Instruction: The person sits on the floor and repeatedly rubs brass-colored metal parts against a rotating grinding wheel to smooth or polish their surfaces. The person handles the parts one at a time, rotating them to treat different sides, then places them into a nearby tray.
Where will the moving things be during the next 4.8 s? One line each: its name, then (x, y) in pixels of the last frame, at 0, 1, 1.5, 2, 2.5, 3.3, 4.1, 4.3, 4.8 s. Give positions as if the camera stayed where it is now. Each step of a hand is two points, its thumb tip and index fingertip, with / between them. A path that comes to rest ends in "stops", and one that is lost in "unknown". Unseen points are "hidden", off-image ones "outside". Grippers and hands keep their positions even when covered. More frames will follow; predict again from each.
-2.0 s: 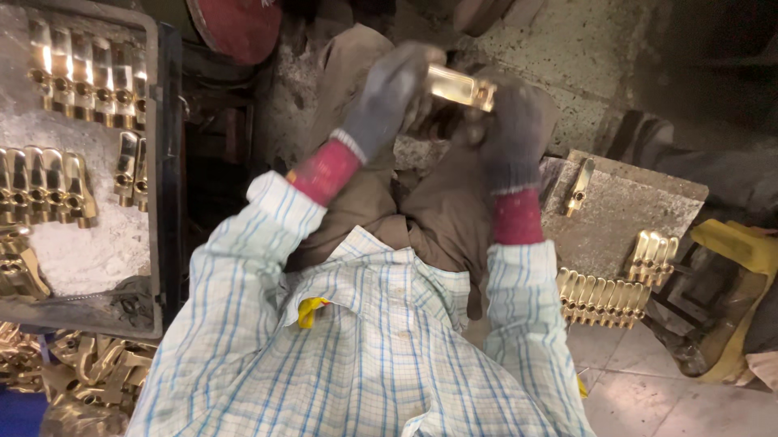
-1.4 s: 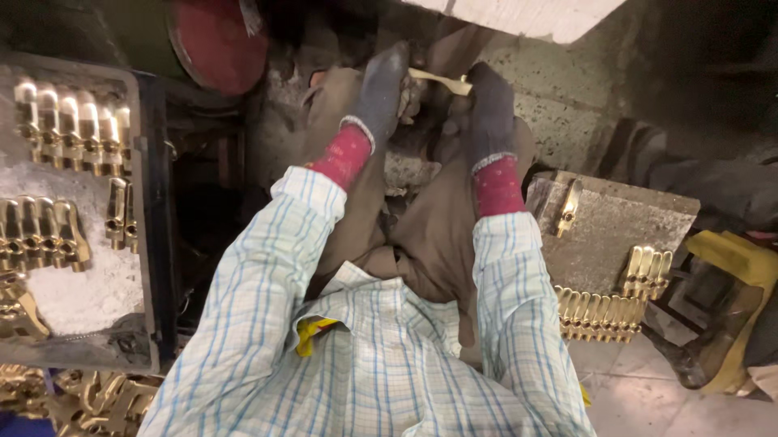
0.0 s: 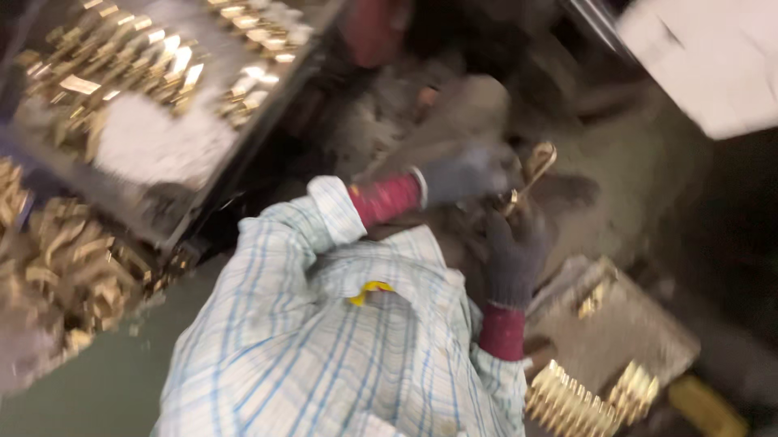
brass tap body: (531, 176) outside outside outside hidden hidden hidden hidden hidden
brass tap body: (624, 384) (624, 384) (624, 384) (624, 384) (624, 384) (627, 345) (608, 184) (599, 158) (591, 113)
left hand: (508, 184)/(514, 174) outside outside (411, 138)/(406, 122) (466, 129)/(481, 120) (483, 89)/(486, 82) (574, 158)/(603, 140) (577, 130)/(595, 111) (581, 77)/(580, 89)
right hand: (483, 214)/(486, 205) (428, 216)/(434, 204) (417, 215)/(421, 196) (535, 214)/(537, 204) (569, 332)/(578, 341) (611, 353)/(637, 361) (591, 217)/(619, 198) (593, 194)/(599, 181) (586, 148)/(597, 144)

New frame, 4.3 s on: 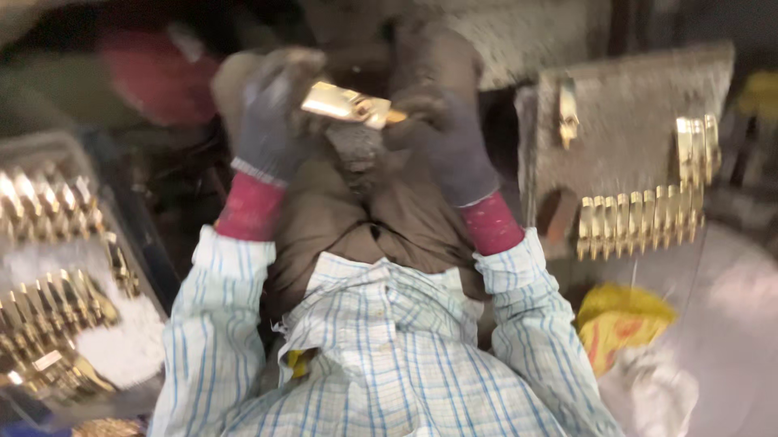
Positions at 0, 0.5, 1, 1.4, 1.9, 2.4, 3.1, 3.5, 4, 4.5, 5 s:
brass tap body: (351, 106) (346, 38) (359, 30) (358, 31) (392, 99) (406, 117) (396, 19) (394, 21) (375, 33) (381, 29) (380, 38)
left hand: (320, 93)/(315, 59) (318, 6)/(331, 15) (316, 13)/(327, 30) (306, 13)/(315, 37) (334, 112)/(350, 109) (364, 100)/(377, 95) (361, 31)/(370, 28) (350, 28)/(361, 26) (352, 30)/(368, 41) (354, 16)/(375, 18) (357, 23)/(372, 34)
right hand: (400, 127)/(394, 108) (375, 72)/(383, 54) (385, 54)/(390, 40) (404, 37)/(395, 43) (374, 109)/(389, 78) (425, 118)/(429, 116) (418, 13)/outside (425, 5)/(425, 2) (411, 18)/(415, 22) (379, 50)/(378, 50) (347, 26)/(358, 29)

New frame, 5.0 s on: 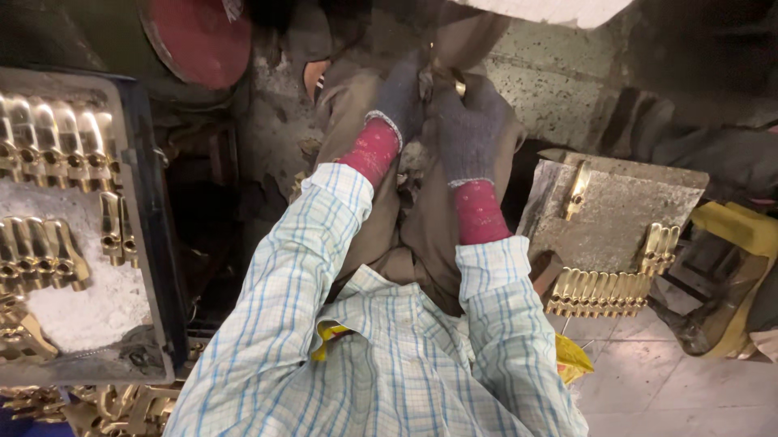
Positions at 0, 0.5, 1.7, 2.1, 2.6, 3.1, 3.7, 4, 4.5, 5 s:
brass tap body: (455, 83) (455, 93) (450, 169) (454, 89) (443, 84) (448, 91) (455, 91) (455, 88) (418, 61) (450, 127)
left hand: (424, 47)/(435, 63) (422, 52)/(435, 60) (424, 128)/(446, 121) (413, 62)/(435, 67) (422, 73)/(428, 65) (425, 63)/(433, 65) (426, 49)/(432, 69) (425, 57)/(442, 68) (394, 63)/(399, 54) (391, 103)/(415, 94)
right hand: (440, 71)/(444, 73) (440, 89)/(441, 82) (443, 215)/(448, 219) (462, 119)/(475, 98) (449, 103)/(457, 87) (444, 106)/(455, 95) (459, 114)/(457, 104) (457, 102)/(455, 96) (454, 101)/(444, 100) (489, 134)/(483, 125)

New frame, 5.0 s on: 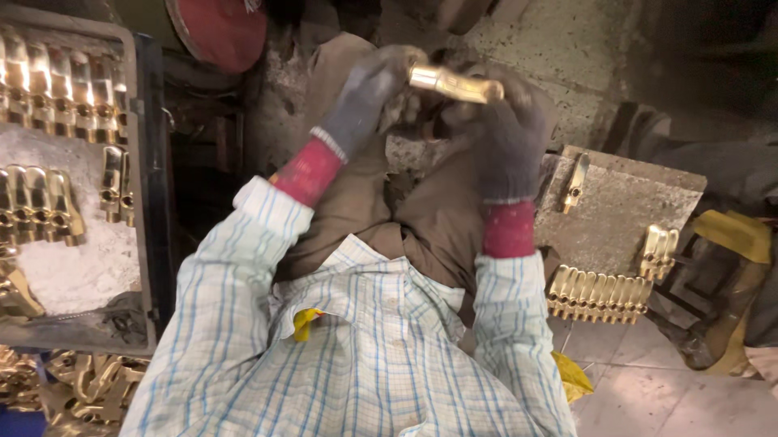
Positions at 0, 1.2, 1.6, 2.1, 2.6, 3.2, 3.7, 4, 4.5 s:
brass tap body: (456, 85) (437, 45) (435, 42) (417, 41) (411, 33) (437, 154) (446, 152) (447, 149) (466, 149)
left hand: (401, 60)/(423, 56) (407, 28)/(415, 21) (402, 24)/(412, 25) (397, 12)/(395, 40) (388, 6)/(386, 33) (424, 215)/(423, 207) (436, 218)/(429, 201) (433, 217)/(432, 199) (408, 142)/(416, 132)
right hand: (492, 90)/(487, 82) (431, 72)/(455, 48) (433, 63)/(461, 31) (441, 59)/(450, 38) (435, 57)/(444, 39) (444, 114)/(441, 107) (465, 110)/(458, 94) (444, 107)/(451, 94) (434, 190)/(435, 168)

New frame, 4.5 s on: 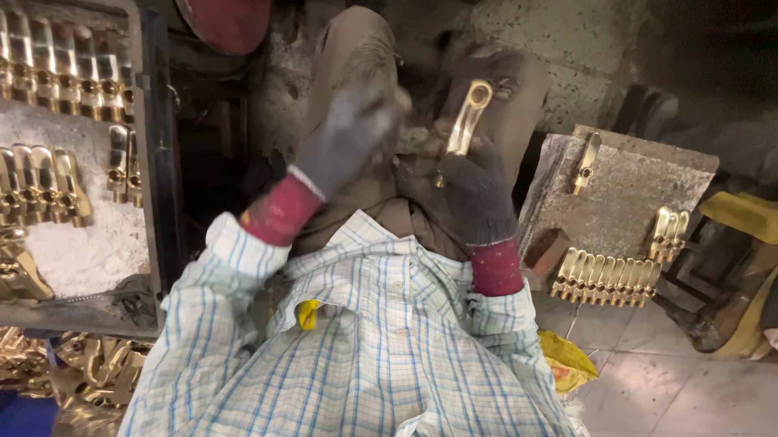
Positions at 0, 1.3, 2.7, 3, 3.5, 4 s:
brass tap body: (466, 125) (444, 62) (454, 142) (458, 141) (458, 142) (453, 75)
left hand: (406, 118)/(414, 109) (419, 63)/(421, 39) (466, 98)/(477, 99) (475, 104)/(489, 95) (483, 110)/(488, 104) (432, 32)/(458, 34)
right hand: (433, 168)/(434, 146) (436, 49)/(432, 48) (416, 203)/(428, 165) (417, 200)/(433, 160) (417, 194)/(424, 158) (449, 122)/(462, 83)

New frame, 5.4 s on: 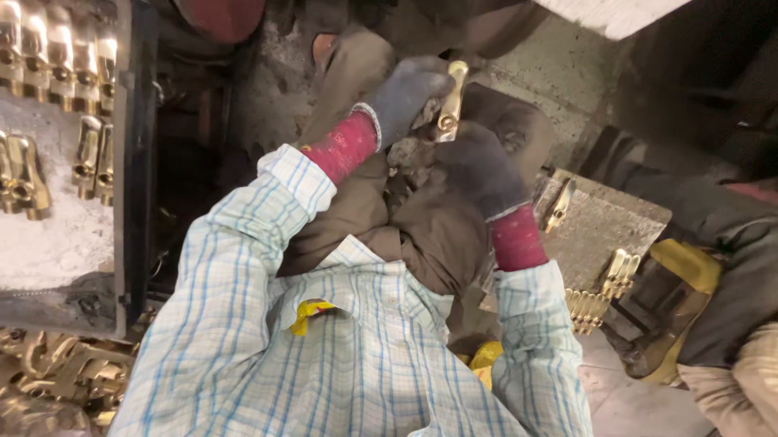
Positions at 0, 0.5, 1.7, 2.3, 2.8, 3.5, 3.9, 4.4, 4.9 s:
brass tap body: (451, 102) (465, 76) (463, 99) (473, 63) (444, 96) (377, 124) (97, 60) hidden hidden
left hand: (446, 76)/(455, 80) (446, 52)/(454, 49) (422, 77)/(432, 84) (440, 12)/(451, 27) (429, 27)/(441, 50) (371, 160)/(373, 149) (132, 85)/(124, 76) unknown
right hand: (438, 143)/(429, 135) (452, 99)/(446, 111) (469, 148)/(471, 138) (510, 53)/(499, 62) (438, 150)/(439, 128) (369, 194)/(374, 162) (357, 194)/(359, 164) (406, 202)/(407, 192) (606, 206)/(622, 200)

